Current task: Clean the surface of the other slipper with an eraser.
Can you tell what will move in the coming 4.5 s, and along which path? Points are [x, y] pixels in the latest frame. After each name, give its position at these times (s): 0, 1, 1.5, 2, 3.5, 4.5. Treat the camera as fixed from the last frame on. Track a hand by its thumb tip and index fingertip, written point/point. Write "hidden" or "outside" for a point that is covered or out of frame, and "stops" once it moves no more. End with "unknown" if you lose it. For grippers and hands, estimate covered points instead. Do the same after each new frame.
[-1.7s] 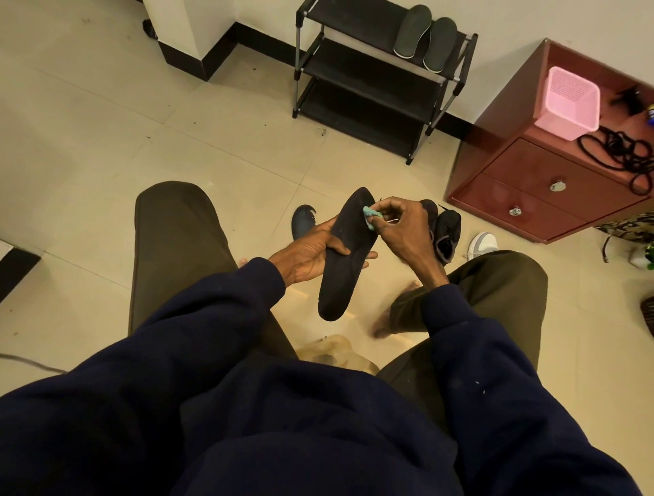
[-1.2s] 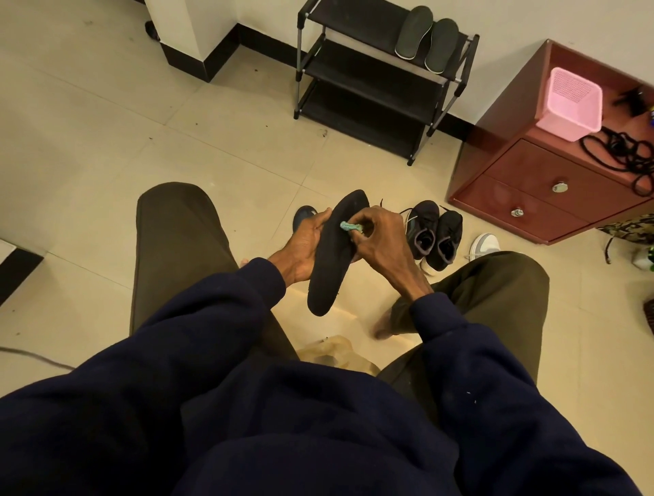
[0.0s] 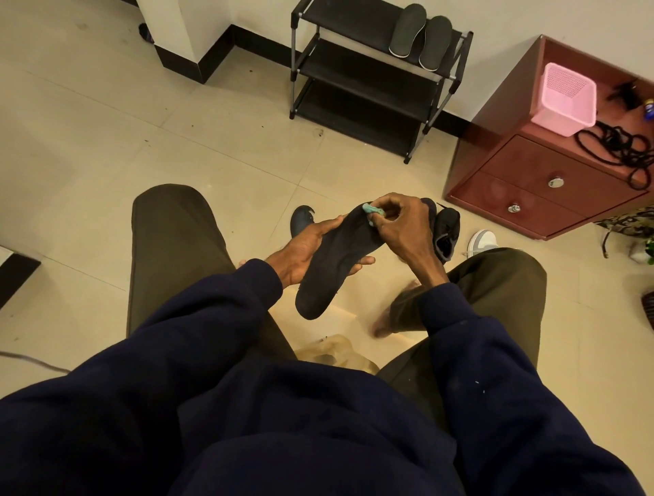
dark insole with torn toe: [341, 256] [335, 248] [334, 238] [317, 226] [329, 223] [331, 225]
small teal eraser: [372, 210] [350, 225] [333, 236] [308, 272] [326, 251] [337, 238]
left hand: [346, 220]/[363, 229] [337, 221]/[353, 228] [322, 214]/[343, 221] [306, 196]/[323, 200] [310, 199]/[344, 213] [318, 204]/[349, 218]
right hand: [370, 215]/[368, 211] [352, 232]/[347, 227] [334, 241]/[333, 235] [309, 274]/[309, 269] [326, 258]/[328, 255] [339, 244]/[340, 242]

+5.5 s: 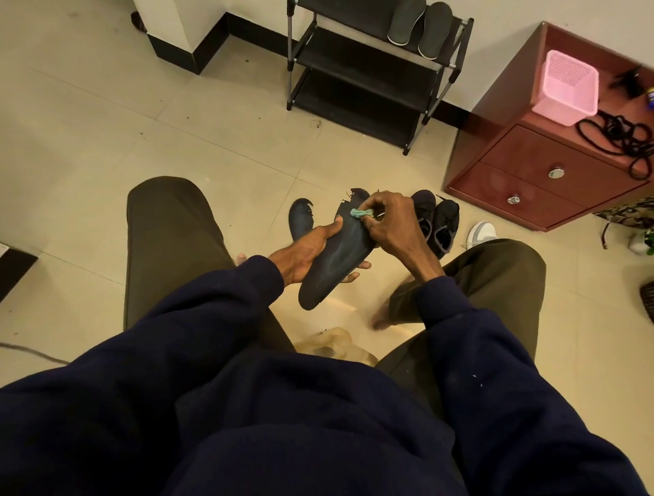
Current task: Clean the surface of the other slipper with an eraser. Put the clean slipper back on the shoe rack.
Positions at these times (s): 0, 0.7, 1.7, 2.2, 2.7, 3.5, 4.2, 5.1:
dark insole with torn toe: [340, 250] [334, 224] [334, 215] [334, 233] [341, 224] [410, 57] [365, 1] [362, 14]
dark insole with torn toe: [300, 220] [300, 220] [300, 220] [300, 230] [306, 221] [366, 39] outside outside
small teal eraser: [361, 213] [336, 233] [349, 237] [352, 238] [359, 222] [446, 39] outside [413, 46]
left hand: [345, 220]/[363, 239] [322, 196]/[342, 214] [330, 208]/[331, 210] [311, 241]/[291, 242] [312, 225]/[302, 225] [371, 50]/[356, 55] outside [358, 7]/[354, 20]
right hand: [366, 218]/[361, 215] [338, 241]/[332, 237] [343, 225]/[346, 224] [340, 239]/[344, 240] [349, 223]/[351, 225] [423, 47]/[422, 47] outside [404, 62]/[400, 54]

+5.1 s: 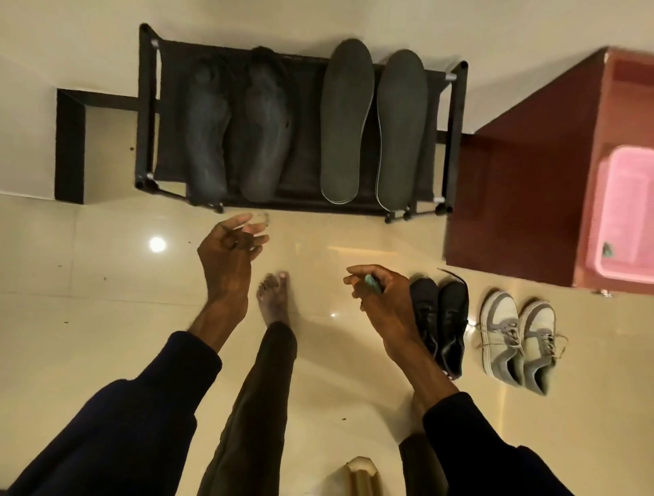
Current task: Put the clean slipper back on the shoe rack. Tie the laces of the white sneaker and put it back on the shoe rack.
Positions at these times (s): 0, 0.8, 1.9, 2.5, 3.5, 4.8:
small teal eraser: [372, 282] [527, 447] outside outside hidden hidden
white and grey sneaker: [538, 346] [538, 346] [538, 346] [538, 346] [533, 343] [498, 356]
left hand: [258, 231]/[260, 227] [481, 430]/[479, 414] [640, 320]/[653, 315] [615, 338]/[629, 333] [557, 365]/[567, 355] [507, 374]/[504, 371]
right hand: [363, 288]/[354, 278] [503, 433]/[500, 424] outside outside [563, 373]/[563, 357] [510, 384]/[511, 379]

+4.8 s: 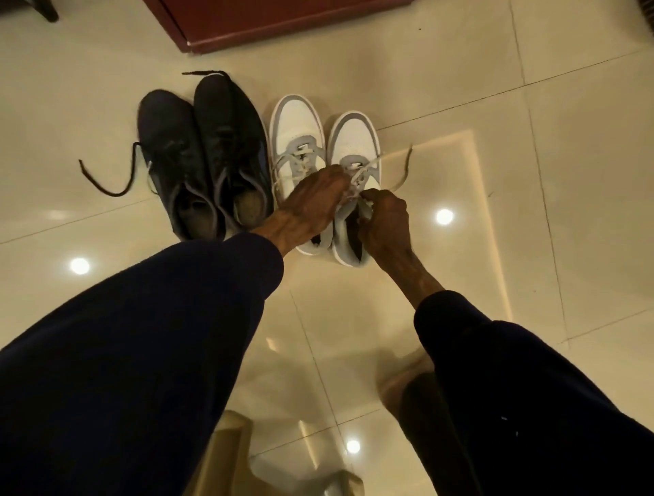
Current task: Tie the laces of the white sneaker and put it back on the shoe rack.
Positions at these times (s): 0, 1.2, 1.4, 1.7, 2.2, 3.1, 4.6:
white and grey sneaker: [354, 186] [344, 262] [347, 274] [353, 289] [355, 295] [354, 282] [353, 284]
left hand: [340, 193]/[340, 194] [334, 257]/[325, 266] [340, 270]/[326, 282] [348, 267]/[341, 275] [344, 251]/[348, 258] [364, 254]/[358, 229] [353, 242]/[349, 242]
right hand: [357, 211]/[360, 204] [355, 269]/[357, 259] [367, 287]/[368, 286] [380, 283]/[379, 294] [396, 262]/[383, 257] [367, 260]/[370, 253] [369, 262]/[371, 261]

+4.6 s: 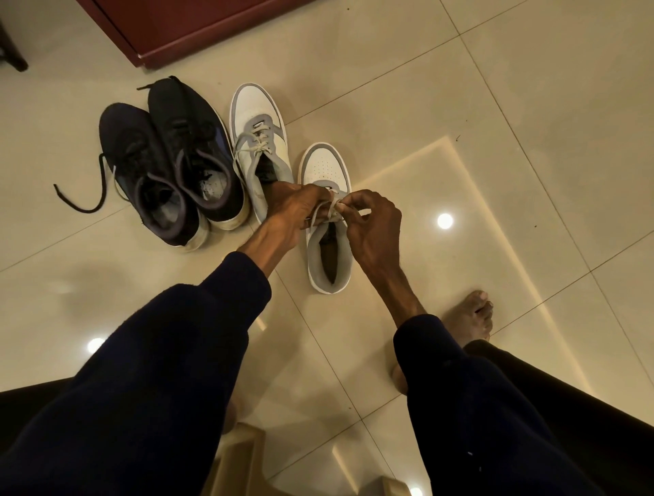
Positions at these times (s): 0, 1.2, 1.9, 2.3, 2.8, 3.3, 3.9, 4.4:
white and grey sneaker: [326, 217] [301, 219] stops
white and grey sneaker: [262, 150] [270, 164] [269, 196] stops
left hand: [327, 196]/[324, 199] [257, 195]/[252, 166] [256, 189]/[251, 191] [246, 169]/[254, 180] [248, 155]/[258, 160] [260, 166]/[264, 157] stops
right hand: [344, 206]/[346, 205] [279, 187]/[278, 148] [290, 172]/[279, 176] [266, 176]/[285, 185] [287, 147]/[277, 149] [283, 149]/[273, 149] [282, 156]/[277, 153] [263, 162]/[271, 154]

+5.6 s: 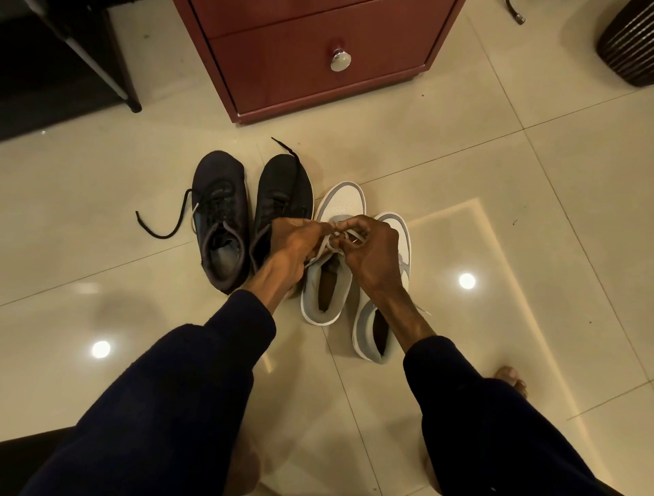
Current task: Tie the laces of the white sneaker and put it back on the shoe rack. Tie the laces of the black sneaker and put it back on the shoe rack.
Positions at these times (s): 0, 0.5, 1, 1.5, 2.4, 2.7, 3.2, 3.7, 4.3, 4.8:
white and grey sneaker: [380, 291] [380, 291] [380, 291] [381, 288] [356, 154] outside outside outside outside hidden
white and grey sneaker: [331, 254] [334, 253] [328, 253] [331, 254] [245, 161] outside outside outside outside hidden
left hand: [331, 225]/[328, 230] [302, 225]/[306, 233] [293, 233]/[291, 233] [338, 318]/[329, 288] [244, 322]/[257, 299] outside outside outside outside [190, 234]/[197, 224]
right hand: [336, 236]/[338, 229] [382, 257]/[380, 253] [391, 249]/[383, 241] [362, 347]/[373, 340] [366, 317]/[357, 292] [144, 270]/[111, 252] outside outside outside [241, 219]/[241, 212]

